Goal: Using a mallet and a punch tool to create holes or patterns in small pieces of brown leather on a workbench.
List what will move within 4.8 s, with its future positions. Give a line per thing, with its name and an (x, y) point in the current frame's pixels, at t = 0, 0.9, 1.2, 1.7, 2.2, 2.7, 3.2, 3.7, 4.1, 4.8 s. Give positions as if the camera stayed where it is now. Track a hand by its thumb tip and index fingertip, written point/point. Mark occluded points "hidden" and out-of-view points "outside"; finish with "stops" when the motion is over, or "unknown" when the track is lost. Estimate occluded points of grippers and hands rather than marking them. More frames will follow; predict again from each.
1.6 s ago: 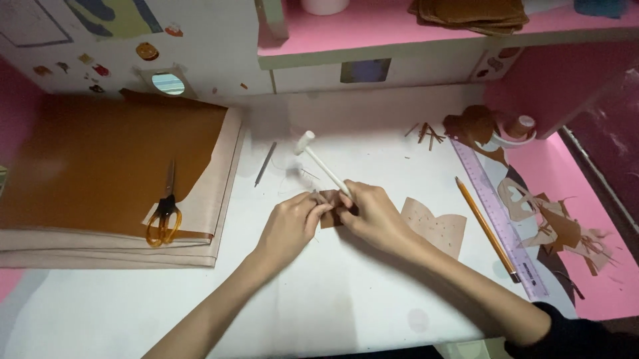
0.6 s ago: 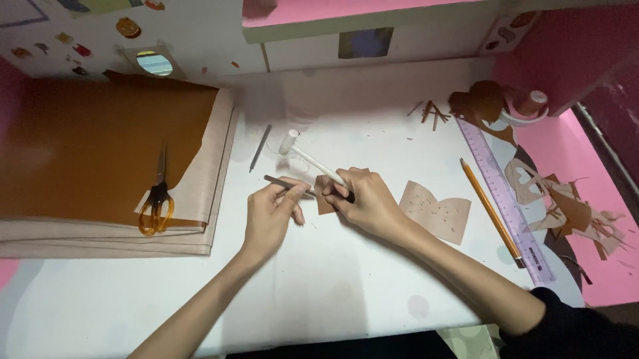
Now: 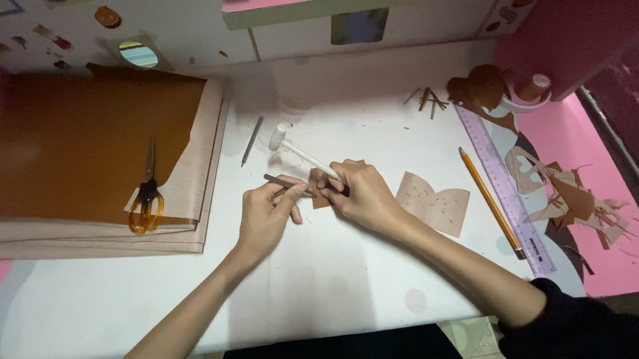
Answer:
white mallet: (307, 158) (305, 158) (305, 158) (305, 158) (318, 153) (392, 153) (371, 183) (371, 181) (353, 200) (376, 173)
metal punch tool: (288, 184) (288, 185) (287, 185) (289, 186) (302, 189) (315, 187) stops
left hand: (299, 187)/(304, 191) (298, 188)/(303, 190) (300, 186)/(304, 189) (302, 186)/(307, 190) (314, 192)/(314, 199) (316, 189)/(312, 200) (316, 192)/(312, 190) (316, 191)/(312, 196) (316, 192)/(314, 194) (310, 193)/(310, 201)
right hand: (323, 193)/(339, 194) (324, 192)/(340, 194) (325, 193)/(341, 195) (326, 192)/(341, 194) (334, 186)/(353, 192) (413, 216)/(418, 229) (403, 218)/(415, 224) (430, 226)/(421, 221) (390, 233)/(399, 220) (405, 214)/(422, 213)

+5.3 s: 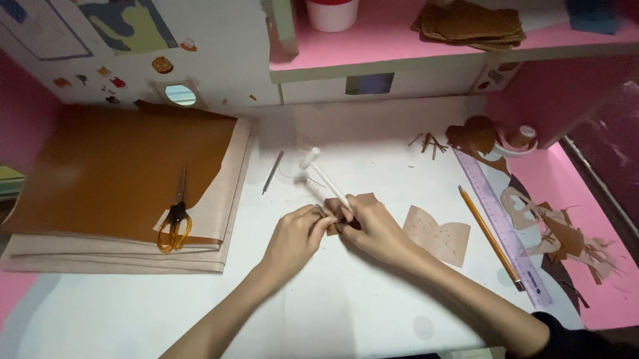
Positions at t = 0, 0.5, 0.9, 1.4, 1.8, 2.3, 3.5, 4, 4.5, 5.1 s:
white mallet: (327, 182) (324, 184) (326, 184) (324, 186) (320, 189) (322, 188) (321, 187) (359, 185) (375, 215) (362, 220)
metal punch tool: (323, 212) (314, 216) (329, 214) (311, 211) (296, 207) (306, 215) (315, 220) (328, 218) (328, 220) (329, 214)
left hand: (332, 215)/(325, 228) (326, 215)/(323, 230) (333, 219)/(328, 229) (324, 216)/(326, 223) (312, 212)/(317, 212) (321, 218)/(325, 219) (330, 220)/(332, 223) (333, 222)/(331, 228) (333, 224)/(328, 232) (337, 224)/(325, 231)
right hand: (340, 226)/(349, 221) (341, 221)/(351, 219) (342, 221)/(351, 219) (341, 220)/(350, 221) (342, 223)/(349, 224) (342, 223)/(349, 224) (343, 222)/(350, 222) (381, 201)/(381, 232) (411, 253)/(422, 260) (398, 257)/(408, 266)

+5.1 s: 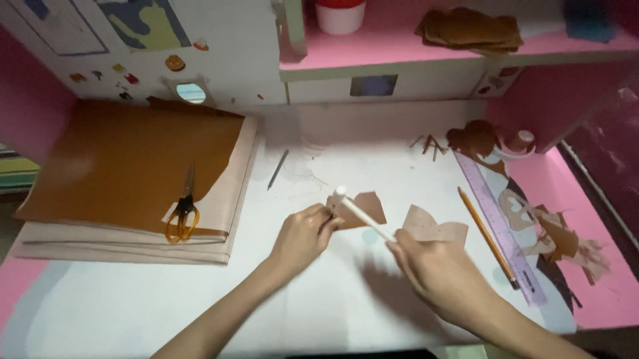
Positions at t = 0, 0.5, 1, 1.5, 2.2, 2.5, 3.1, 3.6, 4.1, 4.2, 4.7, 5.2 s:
white mallet: (364, 216) (433, 223) (409, 188) (369, 165) (332, 179) (436, 143) (377, 178) (332, 180) stops
metal punch tool: (332, 211) (333, 212) (334, 209) (331, 213) (342, 210) (332, 210) (331, 211) (324, 221) (313, 216) (310, 214) stops
left hand: (339, 221)/(328, 227) (337, 219)/(329, 224) (336, 219)/(330, 225) (336, 219)/(331, 224) (343, 217)/(338, 223) (337, 218)/(333, 226) (337, 219)/(325, 231) (336, 220)/(333, 224) (327, 222)/(329, 222) stops
right hand: (398, 252)/(408, 262) (433, 255)/(429, 271) (433, 244)/(409, 240) (376, 220)/(387, 218) (348, 217)/(359, 214) (430, 193)/(426, 216) (395, 217)/(405, 229) (347, 221)/(359, 215) stops

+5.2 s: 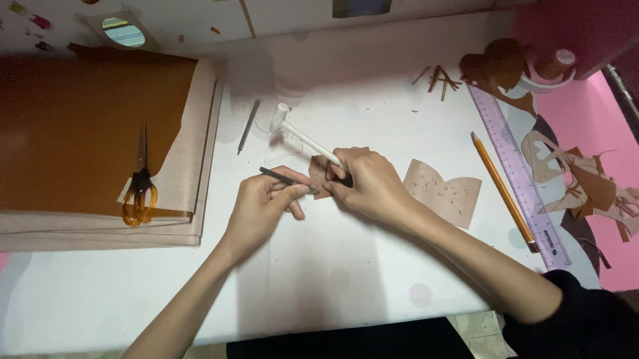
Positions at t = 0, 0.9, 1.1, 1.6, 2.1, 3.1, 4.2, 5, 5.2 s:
white mallet: (308, 142) (307, 141) (307, 141) (306, 142) (317, 148) (361, 178) (359, 185) (431, 185) (419, 159)
metal punch tool: (287, 179) (289, 179) (288, 179) (296, 178) (312, 176) (320, 178) (317, 183) (318, 183) (318, 178)
left hand: (303, 189)/(309, 185) (304, 188)/(310, 185) (303, 187)/(309, 186) (309, 188)/(314, 188) (317, 188)/(313, 198) (319, 189)/(316, 195) (316, 192)/(314, 196) (317, 191)/(314, 195) (316, 192)/(309, 198)
right hand: (332, 185)/(343, 182) (331, 184)/(343, 183) (333, 184)/(343, 183) (332, 184)/(343, 182) (340, 180)/(358, 182) (403, 214)/(425, 226) (424, 226)/(425, 233) (427, 226)/(426, 252) (440, 227)/(424, 241)

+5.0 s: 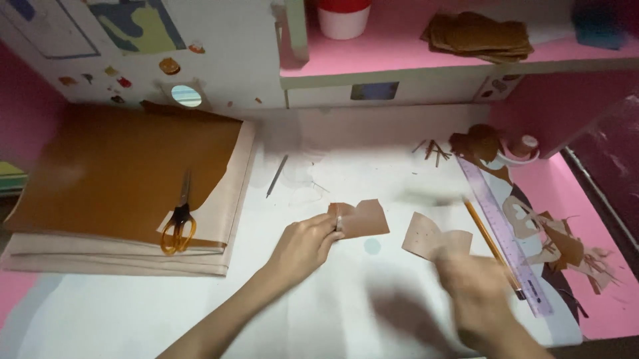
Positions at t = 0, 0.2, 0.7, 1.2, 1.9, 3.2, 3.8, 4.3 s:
white mallet: (439, 224) (428, 206) (376, 184) (343, 188) (342, 192) (340, 190) (353, 187) (533, 163)
metal punch tool: (338, 222) (339, 218) (335, 217) (336, 218) (320, 206) (324, 212) (337, 219) (346, 220)
left hand: (338, 230)/(334, 233) (337, 230)/(330, 236) (342, 224)/(337, 228) (337, 221)/(336, 224) (325, 209)/(330, 212) (324, 215)/(328, 217) (340, 223)/(335, 234) (338, 228)/(340, 215)
right hand: (437, 256)/(436, 281) (446, 261)/(432, 275) (379, 234)/(390, 236) (354, 230)/(369, 226) (353, 229)/(369, 230) (353, 228)/(369, 229) (362, 218)/(372, 228) (482, 255)/(474, 266)

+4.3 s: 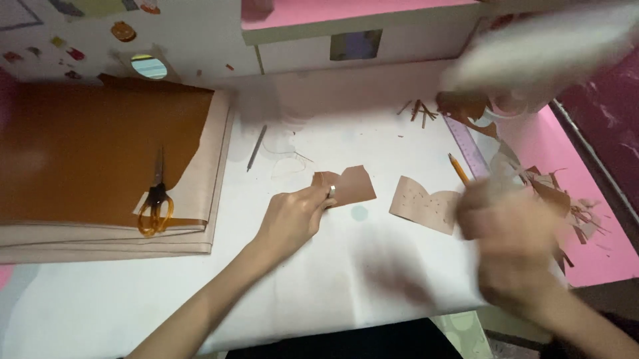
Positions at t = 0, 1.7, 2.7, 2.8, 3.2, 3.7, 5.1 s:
white mallet: (519, 110) (362, 199) (371, 183) (425, 142) (464, 161) (337, 147) (322, 155)
metal punch tool: (330, 191) (325, 191) (326, 187) (324, 188) (323, 189) (324, 188) (307, 182)
left hand: (323, 200)/(324, 186) (326, 199)/(324, 178) (326, 197)/(320, 191) (324, 197)/(322, 181) (324, 197)/(321, 178) (328, 196)/(320, 206) (311, 185)/(316, 189)
right hand: (466, 213)/(459, 225) (401, 242)/(415, 229) (417, 212)/(424, 226) (460, 206)/(453, 221) (445, 223)/(443, 230) (348, 195)/(363, 191) (339, 197)/(348, 192)

